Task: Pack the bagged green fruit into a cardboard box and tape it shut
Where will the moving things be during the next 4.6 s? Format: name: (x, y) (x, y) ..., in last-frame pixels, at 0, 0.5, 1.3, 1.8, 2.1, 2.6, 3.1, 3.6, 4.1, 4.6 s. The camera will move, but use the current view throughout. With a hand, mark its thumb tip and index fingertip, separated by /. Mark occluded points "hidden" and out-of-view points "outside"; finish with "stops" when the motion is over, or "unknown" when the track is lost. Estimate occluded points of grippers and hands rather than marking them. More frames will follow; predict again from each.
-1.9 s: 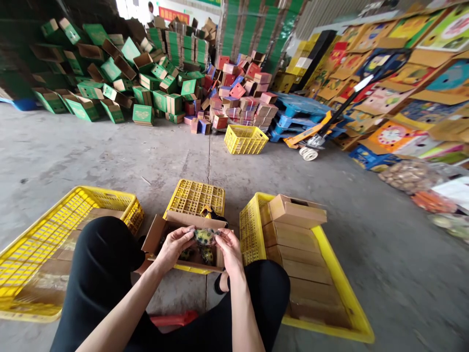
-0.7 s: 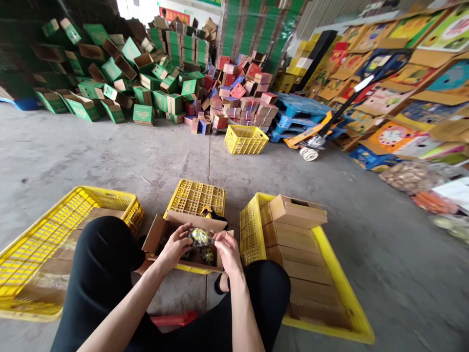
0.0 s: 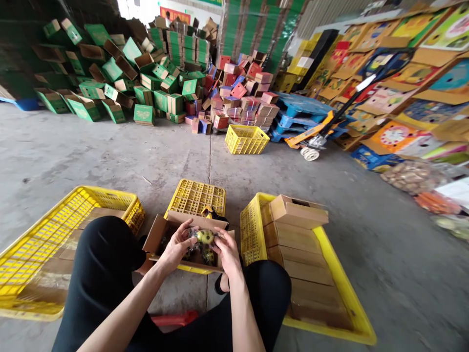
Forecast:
left hand: (198, 236)/(194, 218) (200, 238)/(201, 232) (197, 233)/(199, 228) (197, 238)/(196, 231) (196, 235)/(194, 227) (196, 235)/(191, 221) (197, 236)/(199, 229) (196, 232)/(197, 228) (196, 234)/(192, 224) (199, 235)/(199, 231)
right hand: (215, 235)/(216, 228) (216, 235)/(215, 229) (219, 234)/(217, 231) (218, 234)/(215, 228) (217, 235)/(215, 232) (216, 235)/(217, 225) (216, 234)/(218, 224) (215, 234)/(212, 233) (214, 236)/(212, 232) (217, 240)/(217, 242)

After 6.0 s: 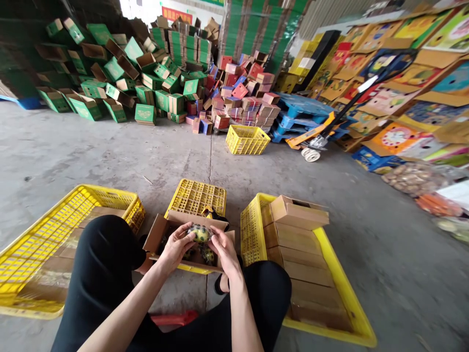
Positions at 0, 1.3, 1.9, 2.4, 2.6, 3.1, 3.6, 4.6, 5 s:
left hand: (196, 233)/(192, 223) (192, 231)/(196, 229) (197, 238)/(193, 219) (197, 237)/(197, 229) (198, 238)/(198, 229) (196, 236)/(192, 236) (195, 232)/(193, 229) (202, 239)/(206, 231) (204, 245)/(206, 231)

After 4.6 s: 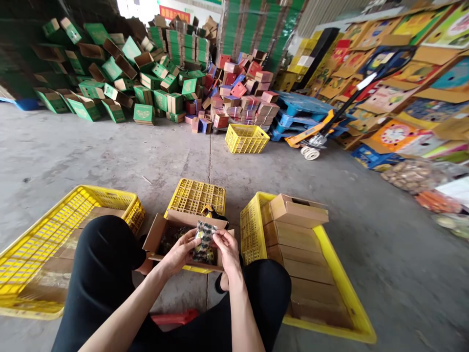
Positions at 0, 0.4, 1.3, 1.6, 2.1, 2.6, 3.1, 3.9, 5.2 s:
left hand: (201, 238)/(205, 230) (204, 243)/(205, 230) (197, 234)/(192, 238) (197, 232)/(193, 233) (198, 235)/(200, 231) (196, 230)/(196, 234) (195, 230)/(196, 233) (196, 230)/(198, 228) (201, 233)/(205, 229)
right hand: (213, 234)/(214, 232) (215, 233)/(215, 230) (220, 230)/(220, 232) (222, 230)/(222, 225) (220, 230)/(221, 233) (217, 232)/(216, 233) (217, 232)/(217, 235) (216, 232)/(217, 232) (217, 231)/(217, 231)

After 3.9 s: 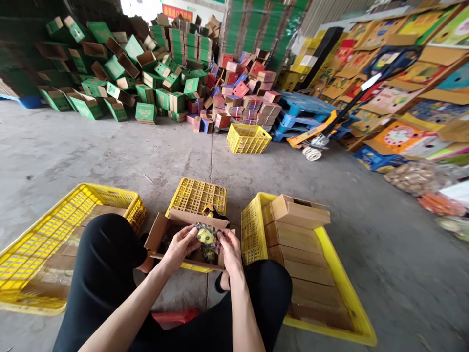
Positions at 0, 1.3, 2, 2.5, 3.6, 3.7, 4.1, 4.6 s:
left hand: (198, 229)/(200, 228) (202, 233)/(206, 229) (205, 244)/(207, 238) (201, 237)/(204, 230) (196, 227)/(198, 232) (195, 226)/(198, 231) (200, 230)/(201, 231) (197, 229)/(195, 222)

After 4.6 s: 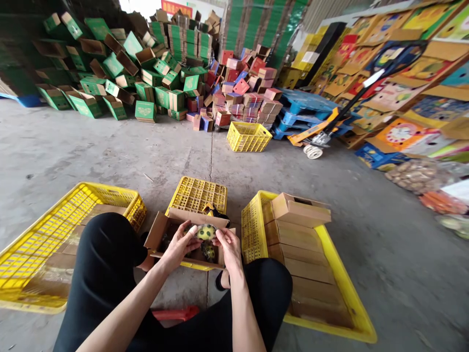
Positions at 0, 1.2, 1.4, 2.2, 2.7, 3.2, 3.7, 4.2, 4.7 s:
green fruit in patterned clear bag: (207, 233) (205, 235) (208, 236) (202, 231) (203, 242) (204, 248) (209, 243) (208, 239) (205, 238)
left hand: (197, 228)/(196, 221) (198, 227)/(199, 231) (197, 228)/(198, 226) (200, 229)/(201, 225) (201, 227)/(207, 228) (200, 228)/(208, 236) (204, 239)/(206, 234) (200, 233)/(202, 230) (199, 231)/(196, 230)

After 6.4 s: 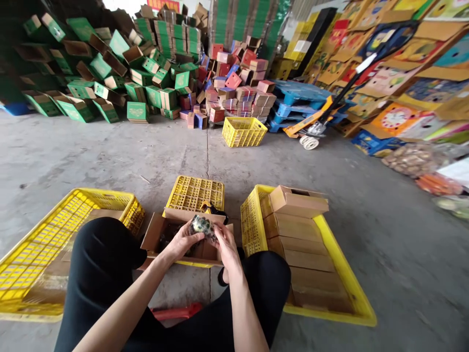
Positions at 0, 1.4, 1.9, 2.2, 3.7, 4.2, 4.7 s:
left hand: (204, 233)/(204, 220) (193, 227)/(194, 229) (193, 224)/(195, 224) (196, 227)/(194, 225) (192, 225)/(193, 224) (196, 228)/(195, 224) (197, 232)/(190, 214)

